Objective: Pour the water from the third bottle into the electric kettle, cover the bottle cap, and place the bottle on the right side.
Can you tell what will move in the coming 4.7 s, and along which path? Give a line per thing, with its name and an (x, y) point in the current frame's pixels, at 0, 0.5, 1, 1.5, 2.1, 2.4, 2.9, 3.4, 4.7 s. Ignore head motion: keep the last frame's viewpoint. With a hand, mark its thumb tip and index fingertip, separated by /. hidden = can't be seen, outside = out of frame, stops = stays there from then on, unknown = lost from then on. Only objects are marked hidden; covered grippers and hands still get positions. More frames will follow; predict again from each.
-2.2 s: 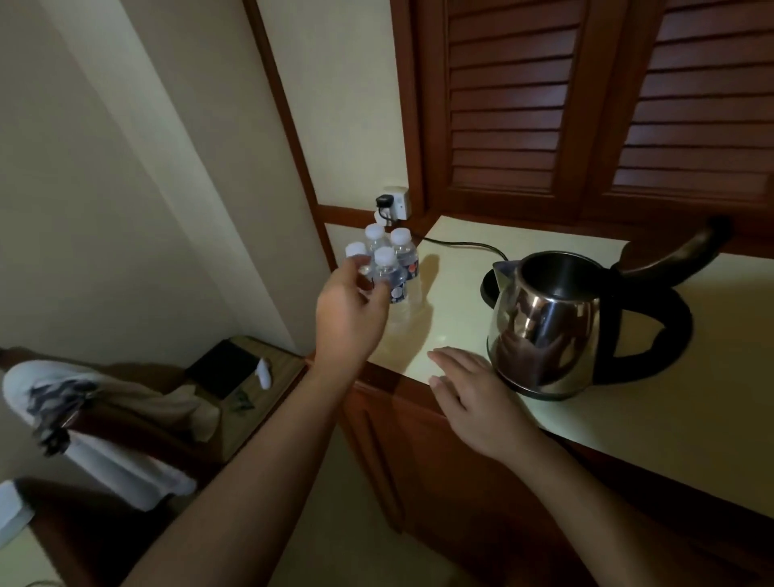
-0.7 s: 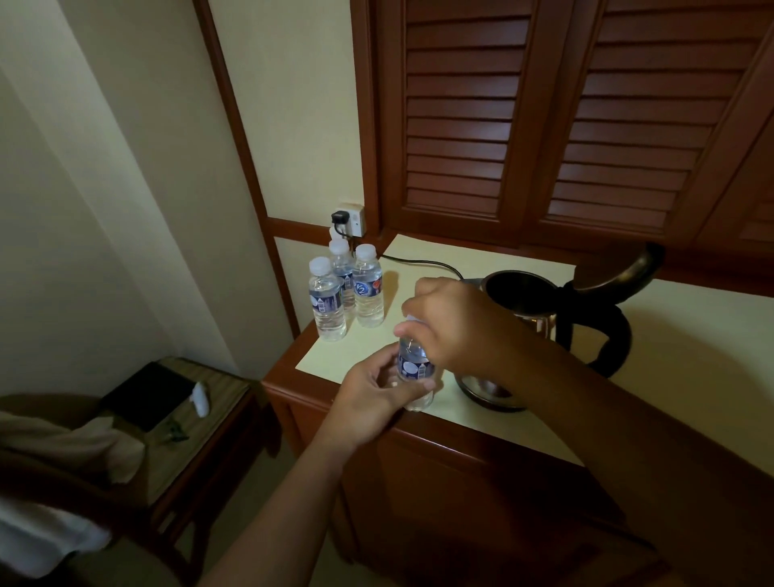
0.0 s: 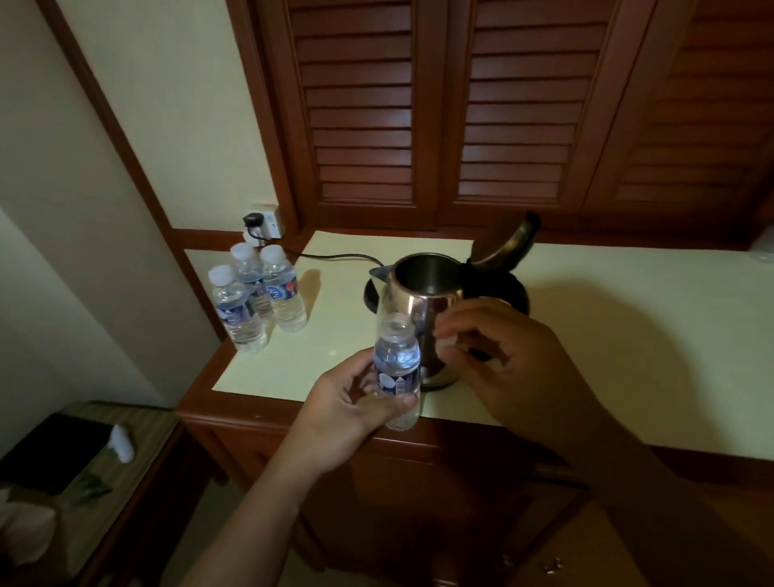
small clear water bottle with blue label: (398, 373) (416, 383) (405, 366) (374, 276) (374, 256) (382, 254) (397, 252) (404, 254) (413, 423)
white plastic bottle cap: (445, 341) hidden hidden hidden (490, 391) (490, 391) (490, 391) (490, 391) (498, 372)
left hand: (407, 401)/(406, 362) (431, 409)/(429, 366) (421, 398)/(414, 350) (399, 300)/(372, 258) (367, 280)/(373, 226) (362, 274)/(380, 222) (361, 265)/(391, 219) (356, 256)/(399, 214) (427, 458)/(421, 400)
right hand: (448, 346)/(438, 333) (494, 401)/(489, 404) (465, 397)/(510, 347) (464, 396)/(510, 343) (468, 394)/(513, 345) (467, 395)/(513, 346) (467, 394)/(513, 346) (468, 395)/(513, 346) (496, 383)/(494, 347)

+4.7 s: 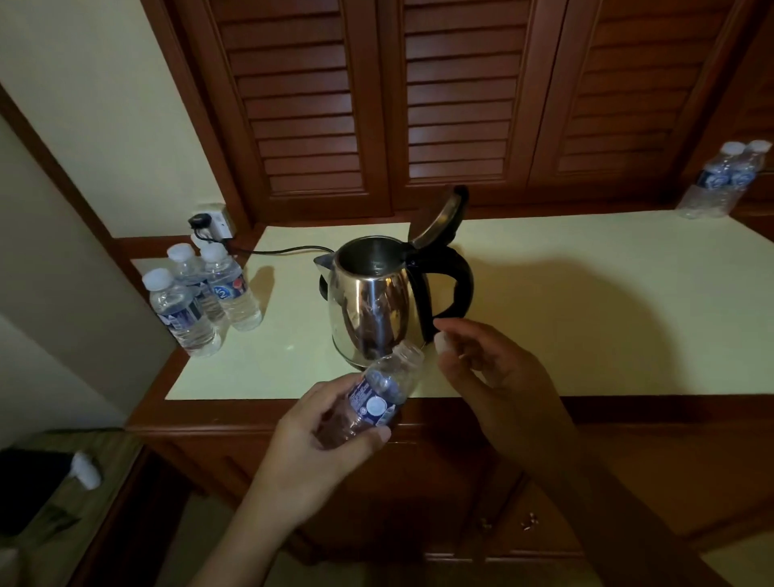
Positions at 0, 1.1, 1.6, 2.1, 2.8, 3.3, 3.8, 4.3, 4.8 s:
small clear water bottle with blue label: (369, 404) (371, 421) (536, 366) (671, 321) (767, 252) (735, 228) (722, 206) (734, 197) (735, 193)
white plastic bottle cap: (441, 344) (433, 360) (605, 301) outside outside outside outside outside outside
left hand: (383, 435)/(373, 380) (363, 421)/(395, 434) unknown
right hand: (440, 355)/(436, 320) (441, 378)/(424, 340) (567, 313)/(564, 319) (764, 234)/outside outside outside outside outside (691, 244)/(669, 232)

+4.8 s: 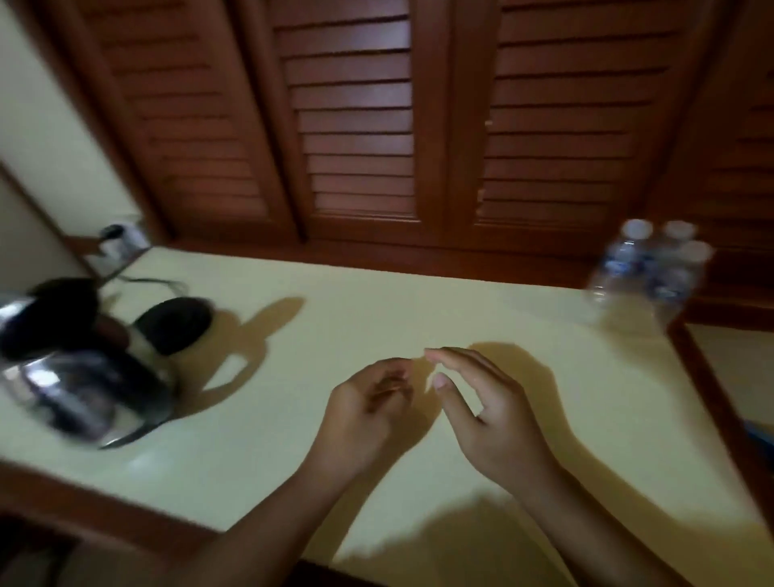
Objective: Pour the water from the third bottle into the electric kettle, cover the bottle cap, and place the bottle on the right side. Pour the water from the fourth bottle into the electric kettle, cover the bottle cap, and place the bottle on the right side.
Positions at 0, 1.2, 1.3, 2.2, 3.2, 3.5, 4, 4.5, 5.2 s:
small clear water bottle with blue label: outside outside outside outside outside outside outside outside (20, 315)
left hand: (398, 397)/(415, 373) outside outside outside outside outside outside outside outside
right hand: (442, 379)/(429, 354) outside outside outside/(5, 400) outside outside outside (142, 469)/(141, 446) (179, 460)/(178, 440)

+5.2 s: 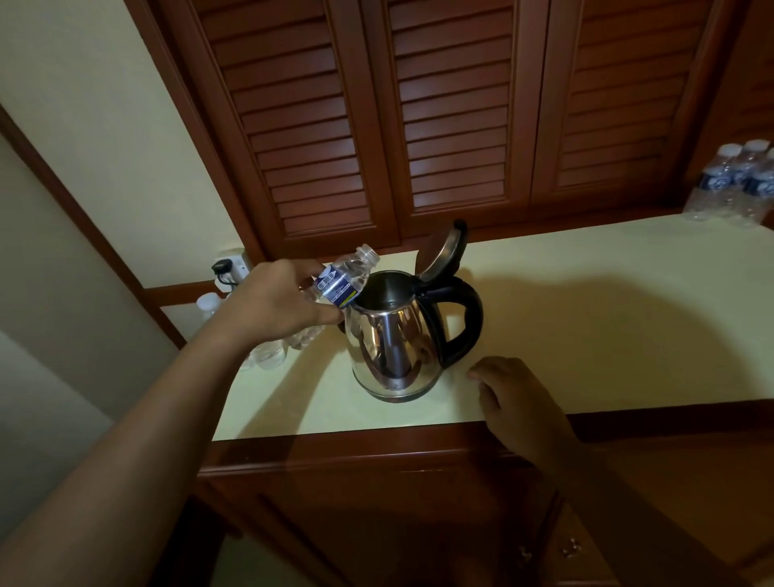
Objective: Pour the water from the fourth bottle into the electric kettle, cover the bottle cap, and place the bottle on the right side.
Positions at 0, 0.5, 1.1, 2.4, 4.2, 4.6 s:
small clear water bottle with blue label: (330, 294) (332, 285) (341, 281) (325, 285) (417, 414) (522, 362)
left hand: (346, 312)/(337, 285) (338, 309)/(334, 267) (336, 297)/(342, 245) (334, 308)/(321, 272) (425, 374)/(477, 390) (533, 374)/(545, 357)
right hand: (486, 387)/(472, 376) (484, 383)/(465, 371) (484, 384)/(467, 373) (486, 388)/(469, 375) (438, 323)/(470, 360) (545, 298)/(595, 348)

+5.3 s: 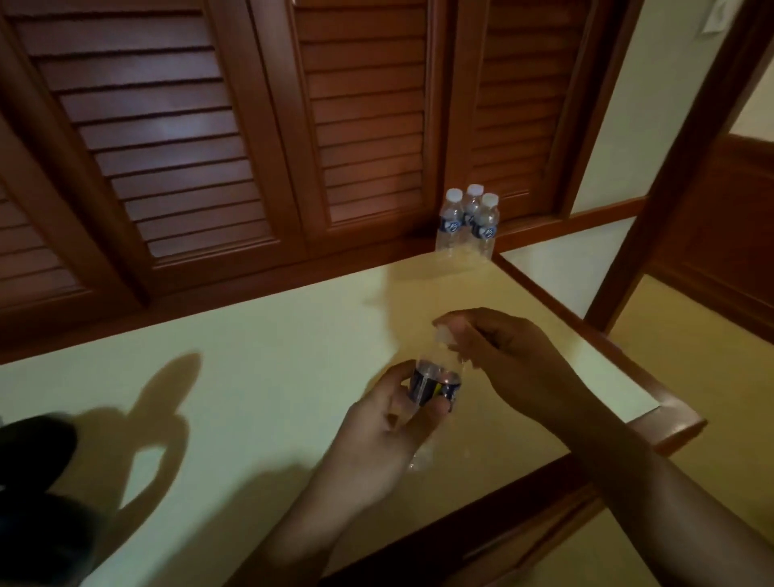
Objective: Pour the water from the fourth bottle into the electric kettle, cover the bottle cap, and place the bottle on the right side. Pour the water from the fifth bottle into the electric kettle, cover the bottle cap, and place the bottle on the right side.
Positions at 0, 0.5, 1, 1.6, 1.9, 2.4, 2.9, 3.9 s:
small clear water bottle with blue label: (432, 393) (508, 326) (477, 250) (463, 236) stops
white plastic bottle cap: (445, 333) (527, 262) (482, 215) (465, 206) stops
left hand: (443, 391)/(441, 365) (520, 329)/(502, 304) (491, 258)/(472, 243) (475, 243)/(456, 239) (459, 276)/(450, 269) (262, 467)/(246, 438) outside outside
right hand: (458, 319)/(435, 329) (529, 261)/(509, 273) (507, 288)/(504, 282) (500, 291)/(499, 276) (498, 298)/(493, 281) (305, 414)/(278, 394) outside outside

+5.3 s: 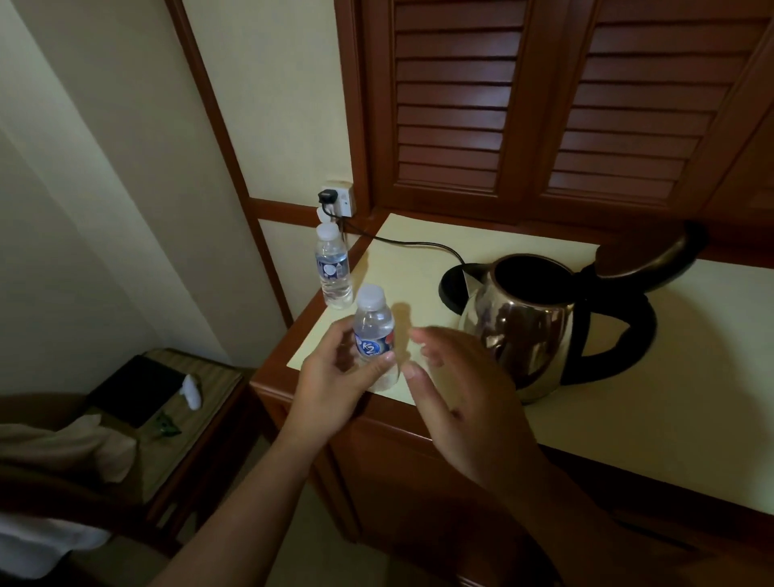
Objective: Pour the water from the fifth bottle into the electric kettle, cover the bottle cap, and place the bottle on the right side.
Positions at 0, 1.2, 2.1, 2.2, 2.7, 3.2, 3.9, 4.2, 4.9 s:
small clear water bottle with blue and red label: (375, 340) (541, 430) (511, 384) (507, 352) (481, 277) (476, 268) (480, 260) (486, 258) (485, 251)
white plastic bottle cap: (370, 297) (585, 370) (587, 396) (587, 398) (588, 406) stops
left hand: (390, 358)/(372, 322) (548, 456)/(563, 407) (531, 415)/(533, 371) (527, 379)/(533, 345) (506, 281)/(506, 275) (508, 270)/(490, 274) (511, 263)/(494, 266) (522, 268)/(499, 266) (510, 265)/(496, 264)
right hand: (411, 361)/(416, 328) (572, 391)/(559, 340) (600, 421)/(597, 427) (596, 422)/(591, 427) (587, 425)/(601, 405) (588, 420)/(595, 396) (592, 421)/(599, 392) (591, 420)/(598, 391) (595, 420)/(591, 391)

